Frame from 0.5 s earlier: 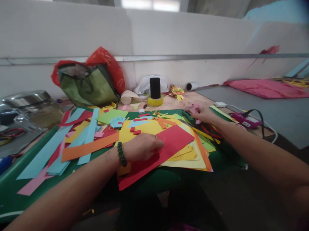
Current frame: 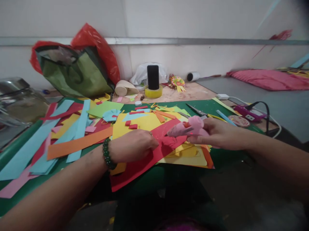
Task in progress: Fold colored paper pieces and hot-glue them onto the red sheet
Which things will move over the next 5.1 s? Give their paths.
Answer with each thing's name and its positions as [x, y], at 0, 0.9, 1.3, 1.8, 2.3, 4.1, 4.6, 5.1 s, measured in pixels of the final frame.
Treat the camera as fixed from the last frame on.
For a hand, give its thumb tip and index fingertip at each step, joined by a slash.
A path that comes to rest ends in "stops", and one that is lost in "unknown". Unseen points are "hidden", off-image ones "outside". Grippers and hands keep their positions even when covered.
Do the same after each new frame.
pink hot glue gun: [189, 128] [182, 130] [184, 131] [192, 94] [185, 103] stops
small red paper strip: [162, 141] [161, 142] [161, 143] [149, 142] [146, 117] [147, 165] [145, 163] [134, 106]
left hand: [146, 147]/[147, 155] [148, 148]/[147, 155] [147, 148]/[148, 156] [147, 144]/[149, 147] [138, 116]/[130, 117] [143, 158]/[139, 159] [143, 161]/[139, 158] [139, 110]/[136, 113]
right hand: [186, 140]/[198, 138] [178, 143]/[201, 141] [180, 145]/[202, 144] [183, 100]/[189, 110] [183, 109]/[194, 115] unknown

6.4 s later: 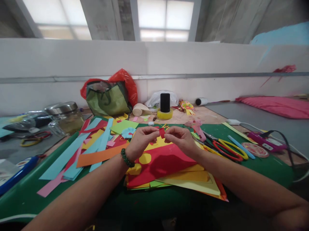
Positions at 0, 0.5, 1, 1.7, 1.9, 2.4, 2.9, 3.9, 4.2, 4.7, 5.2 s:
pink hot glue gun: [196, 126] [196, 126] [196, 126] [196, 126] [196, 126] [196, 126] [196, 126] [196, 126] [196, 126] [196, 126] [199, 141]
small red paper strip: [162, 133] [164, 133] [163, 134] [163, 136] [156, 143] stops
small red paper strip: hidden hidden hidden hidden hidden [151, 125] [154, 129] [165, 142] [168, 148] [168, 161] [170, 161]
left hand: [163, 133]/[160, 135] [164, 134]/[162, 137] [163, 135]/[161, 138] [140, 119]/[138, 118] [139, 125]/[140, 124] [138, 127]/[141, 128] [137, 124]/[139, 125] [171, 150]/[164, 147] [171, 154]/[165, 157] [166, 164]/[168, 165] [164, 164]/[170, 165]
right hand: [163, 135]/[165, 138] [163, 134]/[167, 136] [163, 136]/[166, 137] [160, 134]/[164, 127] [158, 140]/[158, 134] [155, 132]/[156, 132] unknown

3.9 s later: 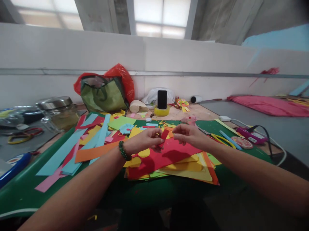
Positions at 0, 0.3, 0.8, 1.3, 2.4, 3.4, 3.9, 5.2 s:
pink hot glue gun: [190, 121] [190, 121] [192, 122] [196, 134] [188, 144] [185, 119] stops
small red paper strip: [164, 135] [166, 142] [165, 154] [168, 155] [168, 157] [160, 132] [160, 126] [163, 130]
left hand: [170, 142]/[163, 141] [170, 147]/[164, 150] [165, 156]/[166, 157] [162, 157]/[168, 158] [162, 158]/[169, 161] [162, 135]/[159, 135] [163, 128]/[157, 129] [162, 132]/[163, 134]
right hand: [170, 136]/[174, 137] [168, 140]/[176, 146] [190, 126]/[196, 130] [195, 142]/[210, 143] [186, 155]/[207, 154] [181, 122]/[190, 128] [176, 127]/[173, 127] [162, 128]/[167, 130]

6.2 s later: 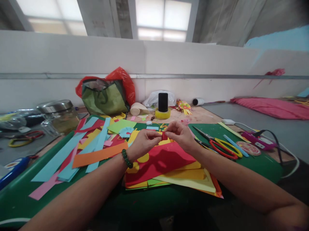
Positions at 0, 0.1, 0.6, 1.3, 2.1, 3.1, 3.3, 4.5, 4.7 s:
pink hot glue gun: [184, 123] [184, 123] [184, 123] [184, 123] hidden [185, 126] [188, 126] [194, 146] [194, 148]
small red paper strip: [164, 135] [165, 136] [160, 133] [152, 139] stops
small red paper strip: hidden hidden hidden hidden [147, 120] [167, 151] [168, 156] [172, 156] [172, 157]
left hand: [162, 138]/[163, 142] [163, 138]/[164, 140] [139, 118]/[140, 118] [134, 119]/[134, 116] [140, 120]/[138, 119] [164, 153]/[164, 158] [164, 159]/[164, 164] stops
right hand: [164, 134]/[169, 131] [164, 134]/[168, 132] [158, 132]/[161, 128] [148, 125]/[149, 127] [151, 123]/[153, 123] [188, 132]/[200, 137] [182, 132]/[190, 133] [189, 157]/[214, 157] [189, 159]/[216, 159]

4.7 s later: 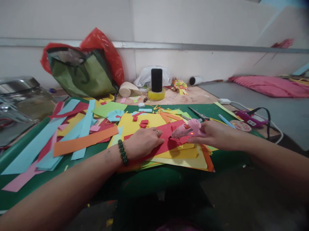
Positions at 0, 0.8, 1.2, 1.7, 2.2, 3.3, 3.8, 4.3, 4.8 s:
pink hot glue gun: [188, 129] [189, 128] [188, 128] [192, 125] [183, 103] [186, 107] stops
small red paper strip: [165, 139] [165, 139] [165, 139] [165, 139] [141, 116] [150, 115] [149, 109] stops
left hand: [158, 143]/[157, 146] [160, 143]/[158, 145] [160, 142]/[158, 145] [158, 143]/[159, 145] [144, 114]/[147, 118] [147, 106]/[145, 114] [150, 111]/[148, 108] [148, 109]/[146, 110] [149, 111]/[147, 112]
right hand: [183, 140]/[210, 138] [183, 140]/[210, 138] [183, 140]/[211, 138] [186, 136]/[211, 133] [178, 106]/[185, 113] [153, 113]/[148, 114] [151, 115]/[147, 117] [149, 117]/[148, 118] [148, 112]/[153, 113]

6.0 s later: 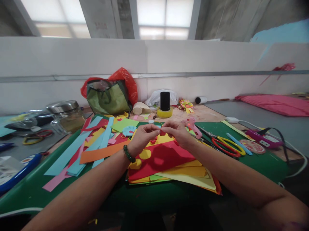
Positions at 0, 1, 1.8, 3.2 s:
small red paper strip: [162, 132] [144, 133] [148, 133] [148, 133]
left hand: [164, 132]/[161, 132] [143, 131]/[141, 132] [144, 140]/[144, 139] [154, 122]/[156, 120]
right hand: [161, 128]/[163, 130] [170, 119]/[171, 125] [169, 134]/[172, 133] [178, 112]/[178, 110]

